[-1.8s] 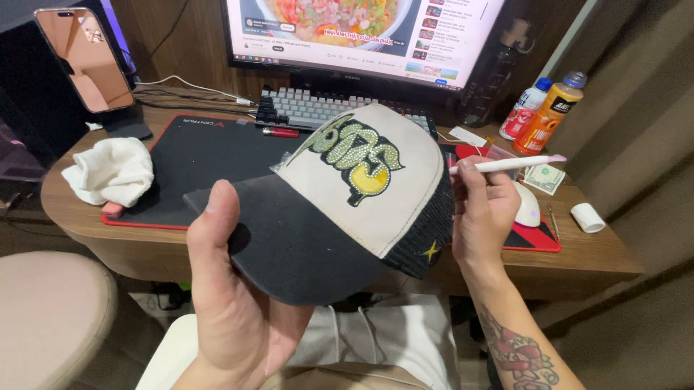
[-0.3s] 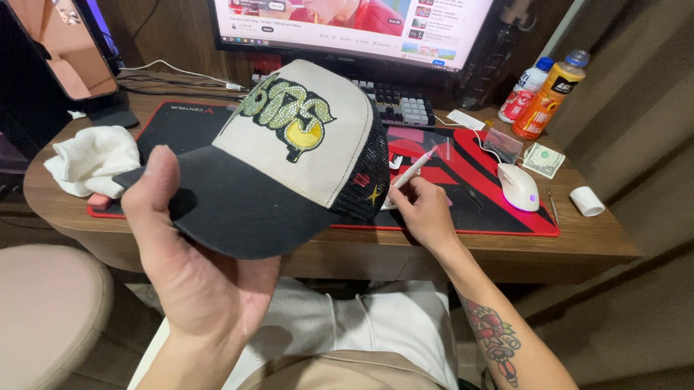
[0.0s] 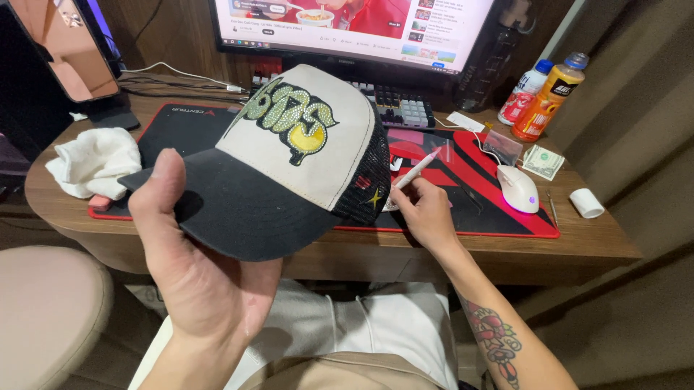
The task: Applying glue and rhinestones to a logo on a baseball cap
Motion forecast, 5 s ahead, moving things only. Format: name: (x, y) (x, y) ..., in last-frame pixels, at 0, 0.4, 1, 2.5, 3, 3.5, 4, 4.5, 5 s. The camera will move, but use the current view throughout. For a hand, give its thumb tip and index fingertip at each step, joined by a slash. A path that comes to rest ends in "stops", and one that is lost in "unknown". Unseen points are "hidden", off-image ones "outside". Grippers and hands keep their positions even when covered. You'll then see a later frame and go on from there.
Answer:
black and white baseball cap with rhinestone logo: (273, 163) (320, 195) (356, 227) (314, 189) (256, 158) (258, 161) (262, 162) (269, 164) (294, 182)
white rhinestone picker pen with pink end: (413, 173) (531, 153) (580, 224) (563, 153) (417, 167) (413, 165) (416, 162) (412, 163) (510, 137)
left hand: (163, 157)/(218, 128) (261, 200)/(291, 147) (342, 146)/(348, 86) (212, 186)/(278, 145) (127, 161)/(186, 112) (145, 161)/(195, 128) (150, 160)/(208, 124) (160, 162)/(219, 127) (221, 189)/(251, 133)
right hand: (393, 189)/(391, 189) (473, 152)/(470, 158) (485, 198)/(484, 201) (499, 149)/(499, 152) (391, 187)/(392, 187) (390, 181)/(392, 187) (394, 175)/(394, 180) (392, 177)/(394, 184) (459, 140)/(457, 145)

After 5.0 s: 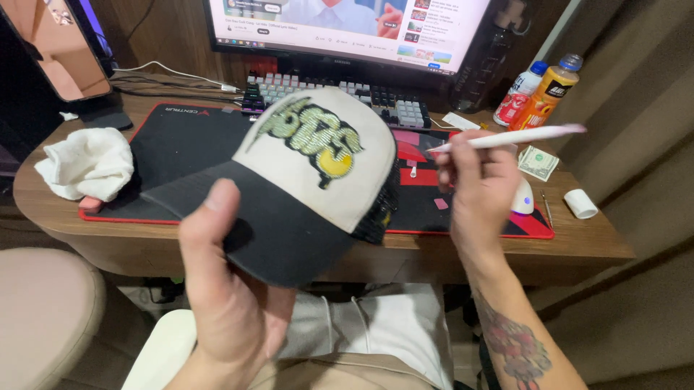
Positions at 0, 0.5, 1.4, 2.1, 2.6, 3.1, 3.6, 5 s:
black and white baseball cap with rhinestone logo: (291, 184) (341, 228) (341, 232) (304, 193) (233, 164) (240, 169) (251, 173) (332, 221)
white rhinestone picker pen with pink end: (507, 138) (578, 239) (578, 243) (577, 168) (409, 162) (394, 166) (403, 162) (546, 204)
left hand: (216, 192)/(246, 134) (306, 278)/(295, 201) (334, 316)/(315, 235) (238, 233)/(239, 168) (105, 194)/(157, 118) (120, 193)/(170, 121) (139, 197)/(160, 117) (326, 261)/(324, 192)
right hand: (456, 141)/(454, 146) (479, 204)/(486, 204) (472, 215)/(479, 215) (491, 161)/(489, 165) (384, 177)/(382, 178) (378, 184)/(378, 192) (381, 179)/(381, 184) (449, 194)/(454, 197)

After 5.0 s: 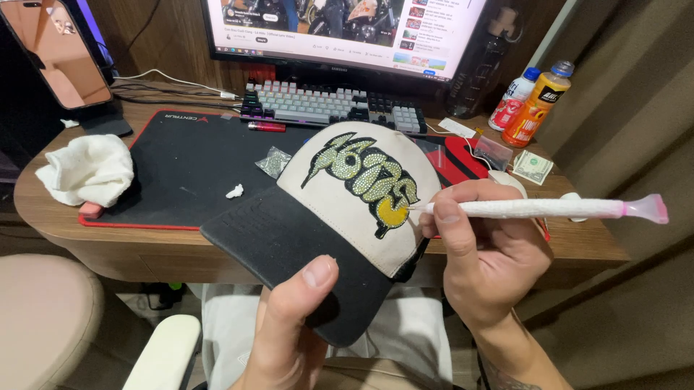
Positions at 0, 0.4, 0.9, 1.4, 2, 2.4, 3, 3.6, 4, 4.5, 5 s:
black and white baseball cap with rhinestone logo: (331, 225) (331, 225) (329, 225) (277, 184) (234, 163) (242, 167) (255, 174) (323, 218) (326, 220) stops
white rhinestone picker pen with pink end: (540, 208) (538, 212) (532, 209) hidden (384, 173) (382, 174) (393, 170) (545, 221) (544, 232) (541, 231) (559, 221)
left hand: (325, 265)/(323, 198) (327, 272)/(317, 208) (326, 270)/(316, 203) (222, 204)/(223, 142) (166, 182)/(178, 127) (177, 185)/(181, 127) (202, 190)/(201, 133) (310, 261)/(305, 196) (319, 282)/(301, 209) (329, 294)/(311, 221) (315, 277)/(306, 208)
right hand: (446, 199)/(451, 202) (439, 200)/(444, 202) (439, 198)/(440, 201) (448, 161)/(444, 165) (370, 189)/(369, 191) (368, 191)/(371, 198) (375, 185)/(374, 187) (441, 203)/(444, 199) (446, 208)/(448, 206) (440, 209)/(442, 206) (457, 201)/(459, 201)

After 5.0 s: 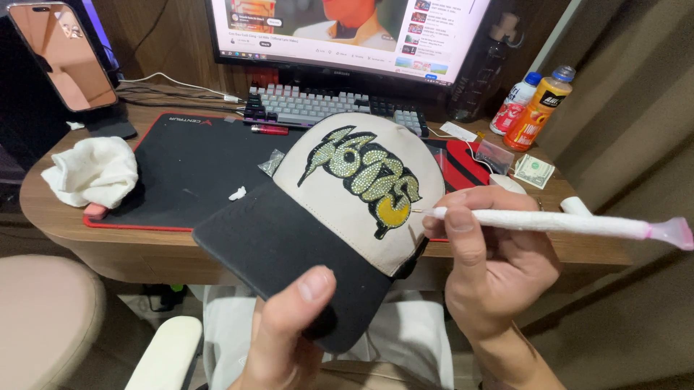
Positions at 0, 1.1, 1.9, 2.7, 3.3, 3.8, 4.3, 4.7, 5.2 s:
black and white baseball cap with rhinestone logo: (330, 225) (303, 195) (303, 192) (286, 184) (268, 170) (256, 167) (307, 197) (326, 214) (334, 218)
white rhinestone picker pen with pink end: (558, 223) (415, 214) (414, 212) (414, 212) (405, 200) (468, 157) (522, 216) (506, 274) (499, 292)
left hand: (318, 279)/(309, 210) (240, 206)/(256, 147) (239, 202)/(248, 143) (212, 192)/(235, 138) (182, 178)/(209, 124) (164, 176)/(198, 120) (356, 282)/(314, 199) (398, 322)/(368, 231) (398, 326)/(376, 231)
right hand: (459, 204)/(460, 205) (420, 192)/(404, 183) (492, 195)/(498, 173) (480, 184)/(492, 168) (409, 213)/(408, 200) (457, 174)/(447, 139) (524, 219)/(483, 217) (490, 289)/(460, 280) (487, 315)/(459, 300)

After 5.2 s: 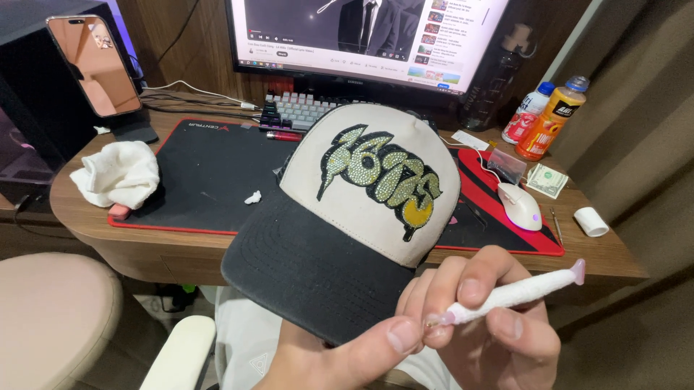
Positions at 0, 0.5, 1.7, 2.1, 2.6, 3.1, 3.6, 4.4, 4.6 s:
black and white baseball cap with rhinestone logo: (347, 222) (351, 222) (352, 222) (264, 167) (248, 148) (312, 189) (323, 198) (262, 161) (257, 158)
white rhinestone picker pen with pink end: (507, 295) (509, 299) (507, 302) (566, 191) (486, 176) (441, 201) (436, 207) (428, 215) (428, 215)
left hand: (409, 328)/(388, 236) (404, 326)/(383, 234) (403, 322)/(383, 234) (245, 238)/(222, 158) (200, 215)/(180, 137) (215, 214)/(234, 145) (227, 219)/(251, 153) (165, 173)/(206, 126) (195, 177)/(203, 135)
right hand: (496, 320)/(469, 304) (494, 326)/(467, 309) (484, 332)/(465, 315) (523, 180)/(523, 169) (455, 168)/(453, 164) (433, 194)/(430, 182) (454, 207)/(448, 203) (494, 180)/(498, 172) (403, 165)/(404, 156)

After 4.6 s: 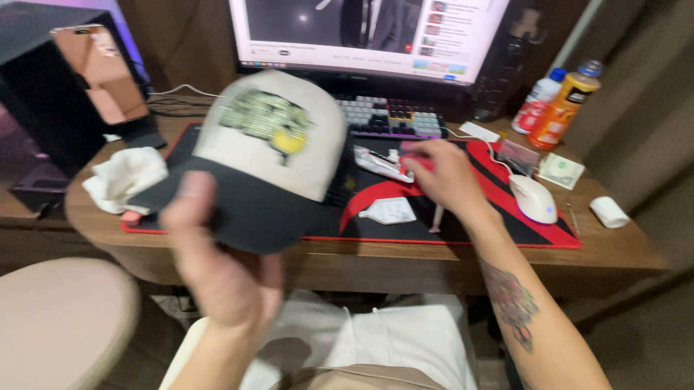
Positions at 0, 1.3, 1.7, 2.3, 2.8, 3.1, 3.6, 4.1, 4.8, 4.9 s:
black and white baseball cap with rhinestone logo: (258, 163) (256, 162) (314, 198) (360, 227) (356, 232) stops
B-7000 glue tube: (380, 164) (432, 150) (676, 210) (629, 257) (618, 300) (608, 309) (610, 308) (605, 303) stops
left hand: (196, 186)/(203, 141) (191, 176)/(217, 127) (242, 228)/(247, 145) (326, 181)/(320, 97) unknown
right hand: (407, 161)/(408, 152) (444, 140)/(428, 138) (627, 207)/(598, 174) (612, 273)/(566, 192) (525, 276)/(540, 226) (507, 274)/(528, 225) (508, 266)/(533, 227) (508, 263)/(531, 225) stops

